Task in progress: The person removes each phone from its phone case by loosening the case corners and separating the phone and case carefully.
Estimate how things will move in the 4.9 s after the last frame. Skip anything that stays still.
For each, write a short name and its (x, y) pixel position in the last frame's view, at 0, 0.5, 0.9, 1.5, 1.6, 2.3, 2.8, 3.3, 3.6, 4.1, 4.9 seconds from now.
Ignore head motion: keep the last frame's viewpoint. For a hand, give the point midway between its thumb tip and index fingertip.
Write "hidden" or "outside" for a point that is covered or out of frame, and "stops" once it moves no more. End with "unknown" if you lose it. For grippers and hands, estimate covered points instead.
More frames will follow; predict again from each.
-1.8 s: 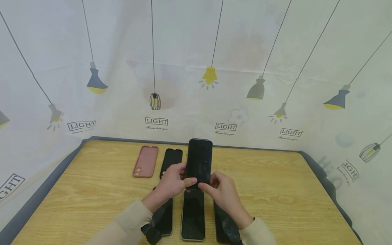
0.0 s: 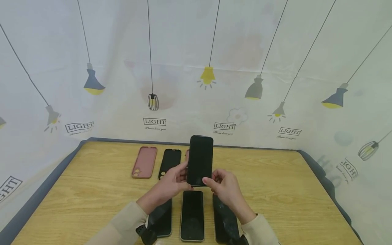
black smartphone: (200, 161) (201, 160) (201, 157) (204, 159) (205, 159) (205, 157) (212, 160) (232, 166) (245, 174) (261, 199) (266, 219)
black phone case: (200, 161) (201, 160) (201, 157) (204, 159) (205, 159) (203, 156) (199, 153) (206, 156) (207, 158) (210, 159) (211, 160)
left hand: (194, 169) (192, 167) (192, 165) (192, 165) (192, 164) (195, 163) (198, 168) (199, 169) (201, 170) (204, 172) (206, 173)
right hand: (207, 178) (207, 177) (207, 174) (204, 174) (204, 173) (205, 171) (215, 175) (238, 181) (251, 188) (271, 209) (275, 230)

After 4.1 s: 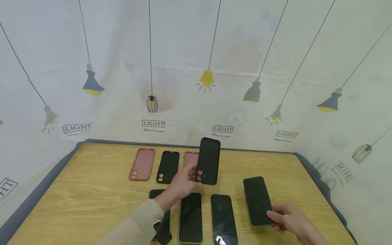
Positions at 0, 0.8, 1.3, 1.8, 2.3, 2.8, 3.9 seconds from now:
black smartphone: (259, 201) (263, 222) (260, 222) (259, 221) stops
black phone case: (208, 161) (210, 162) (210, 163) (210, 164) (213, 165) (216, 166) hidden
left hand: (202, 174) (204, 175) (204, 176) (204, 177) (208, 178) (212, 177) unknown
right hand: (269, 211) (272, 232) (268, 233) (271, 231) (259, 189) (249, 173) unknown

